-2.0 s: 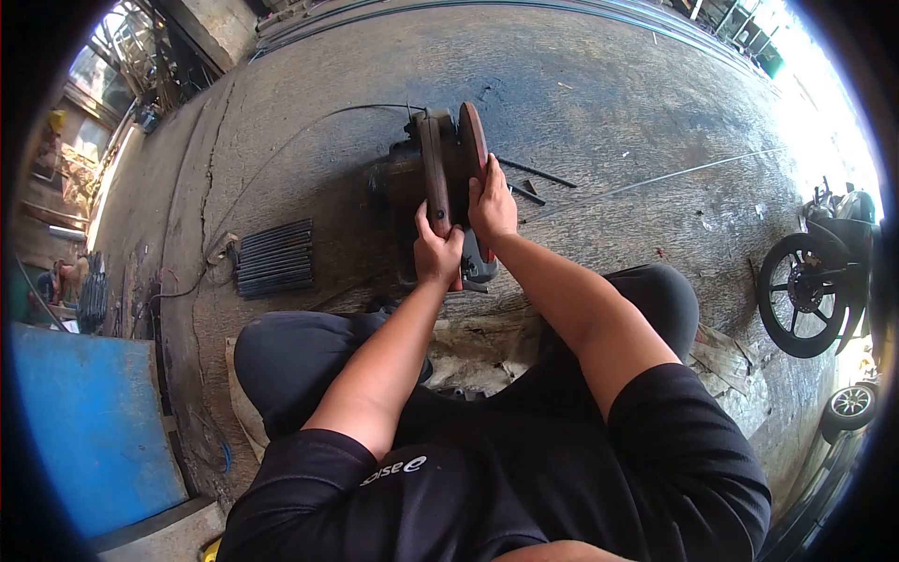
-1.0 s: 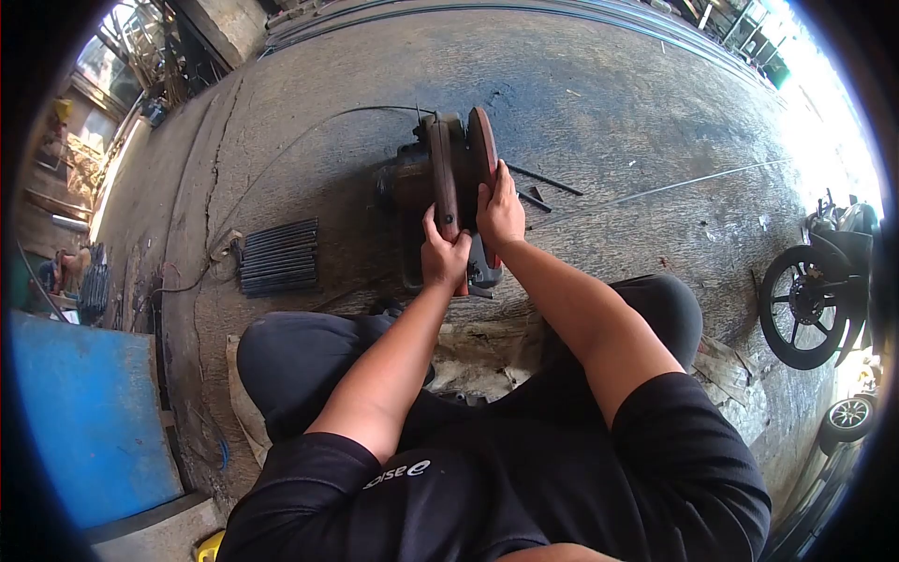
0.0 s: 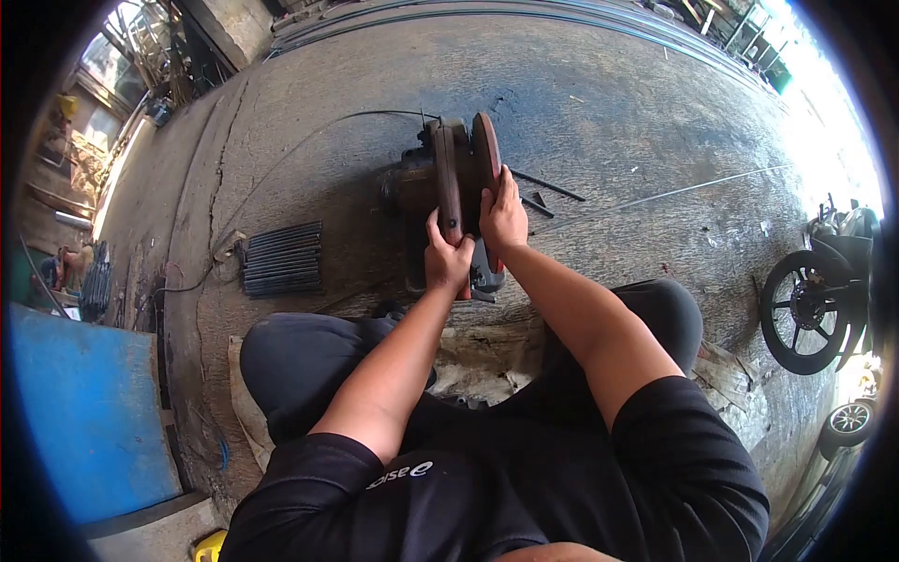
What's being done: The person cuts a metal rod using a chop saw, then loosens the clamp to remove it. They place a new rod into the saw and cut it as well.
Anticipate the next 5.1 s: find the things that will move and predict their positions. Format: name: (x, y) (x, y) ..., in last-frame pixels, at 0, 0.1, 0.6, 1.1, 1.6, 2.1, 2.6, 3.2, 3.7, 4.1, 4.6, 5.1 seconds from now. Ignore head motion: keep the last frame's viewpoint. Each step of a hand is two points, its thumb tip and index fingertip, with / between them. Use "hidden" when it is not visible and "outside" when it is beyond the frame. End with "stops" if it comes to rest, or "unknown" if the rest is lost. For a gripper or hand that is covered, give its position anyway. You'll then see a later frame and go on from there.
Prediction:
red chop saw: (452, 184) (452, 182) (451, 181) (446, 139) (443, 108) stops
left hand: (468, 236)/(437, 207) (469, 236)/(437, 207) (468, 240)/(443, 225) (434, 95)/(449, 108) (422, 33)/(433, 48) (407, 182)/(404, 175) (445, 249)/(444, 235) (470, 312)/(454, 282) (472, 330)/(455, 291) (476, 317)/(455, 288) (461, 299)/(462, 304) (480, 308)/(472, 302)

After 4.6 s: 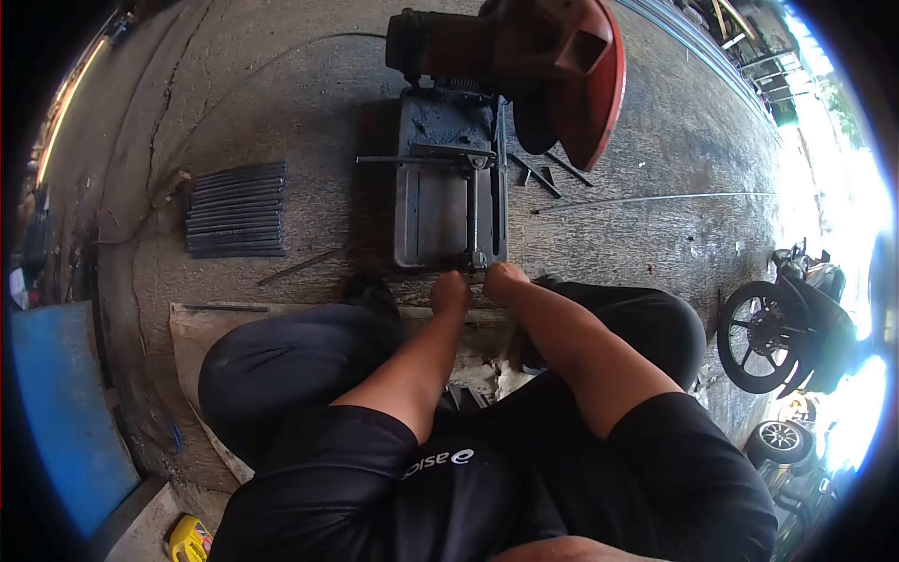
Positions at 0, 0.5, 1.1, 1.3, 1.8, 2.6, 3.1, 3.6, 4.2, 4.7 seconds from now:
left hand: (457, 281)/(456, 285) (473, 290)/(462, 279) (472, 317)/(479, 288) (462, 343)/(454, 323) (473, 315)/(486, 284) (459, 330)/(453, 312) (473, 309)/(469, 277) (479, 335)/(473, 294) (458, 334)/(458, 312) (477, 327)/(471, 288)
right hand: (489, 285)/(493, 282) (484, 300)/(486, 287) (516, 301)/(495, 284) (524, 299)/(507, 287) (518, 302)/(507, 292) (513, 300)/(500, 289) (508, 300)/(500, 293) (508, 297)/(498, 288) (512, 299)/(511, 296) (510, 297)/(510, 294)

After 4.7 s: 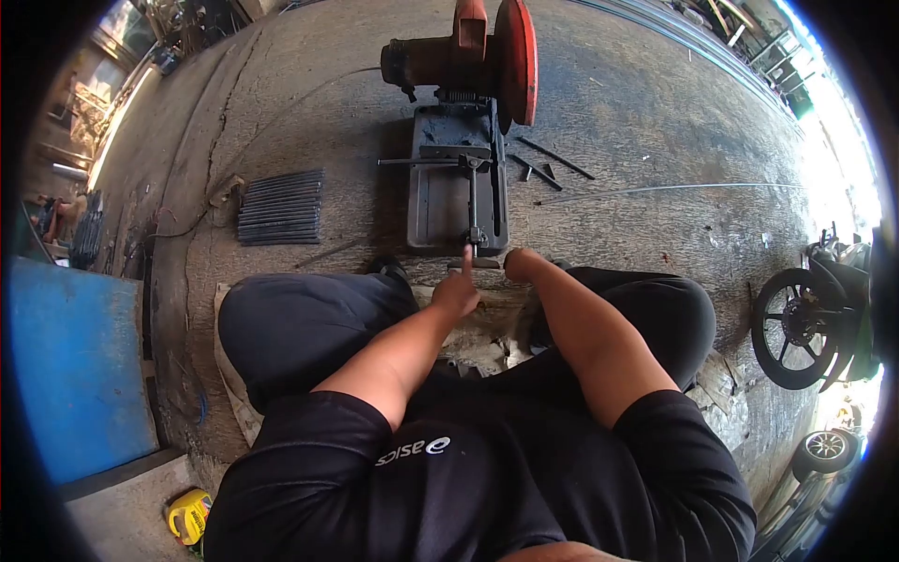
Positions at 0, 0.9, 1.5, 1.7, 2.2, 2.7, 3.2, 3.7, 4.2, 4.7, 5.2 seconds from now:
left hand: (475, 293)/(470, 259) (479, 303)/(494, 271) (479, 308)/(485, 293) (477, 295)/(480, 263) (480, 300)/(491, 269) (473, 322)/(470, 315) (473, 332)/(476, 314) (465, 293)/(457, 288) (452, 242)/(449, 250) (414, 158)/(411, 162) (398, 155)/(402, 167)
right hand: (511, 273)/(513, 273) (514, 277)/(513, 275) (509, 276)/(512, 275) (510, 275)/(511, 275) (508, 275)/(510, 273) (509, 277)/(511, 275) (509, 279)/(510, 277) (492, 261)/(493, 259) (456, 212)/(461, 212) (430, 154)/(434, 169) (437, 163)/(438, 174)

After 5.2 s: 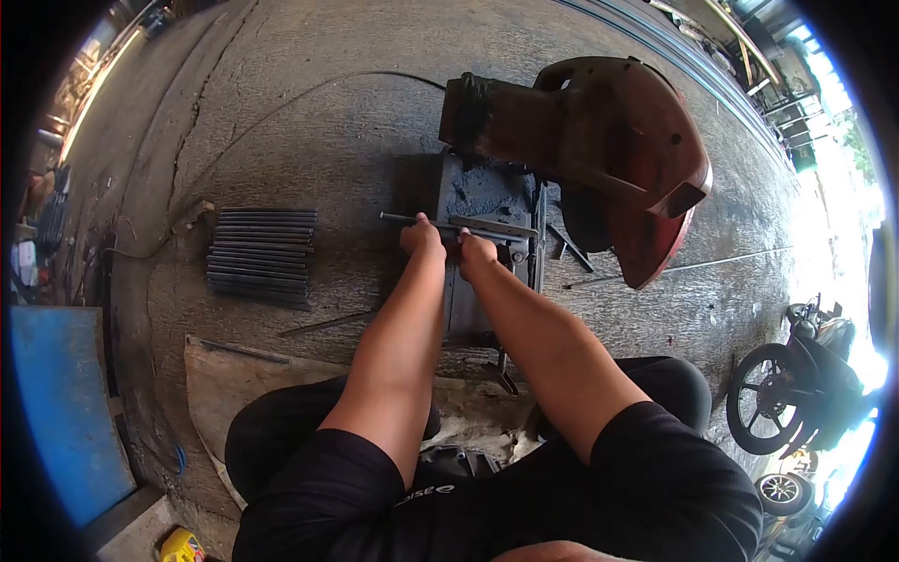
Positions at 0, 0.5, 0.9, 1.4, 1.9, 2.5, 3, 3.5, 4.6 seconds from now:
short metal rod: (452, 228) (410, 234) (482, 269) (662, 357) (639, 363) (626, 373) (557, 393) (536, 407) (676, 324)
left hand: (419, 212)/(420, 226) (386, 203)/(389, 210) (499, 227)/(497, 220) (748, 335)/(730, 309) (705, 280)/(678, 265) (708, 417)/(693, 374) (526, 38)/(687, 179) (473, 65)/(682, 195) (623, 350)/(662, 347)
right hand: (464, 228)/(462, 238) (415, 247)/(414, 262) (486, 337)/(501, 285) (630, 420)/(609, 399) (637, 434)/(617, 408) (581, 421)/(575, 401) (556, 459)/(535, 448) (536, 483)/(529, 452) (671, 336)/(633, 360)

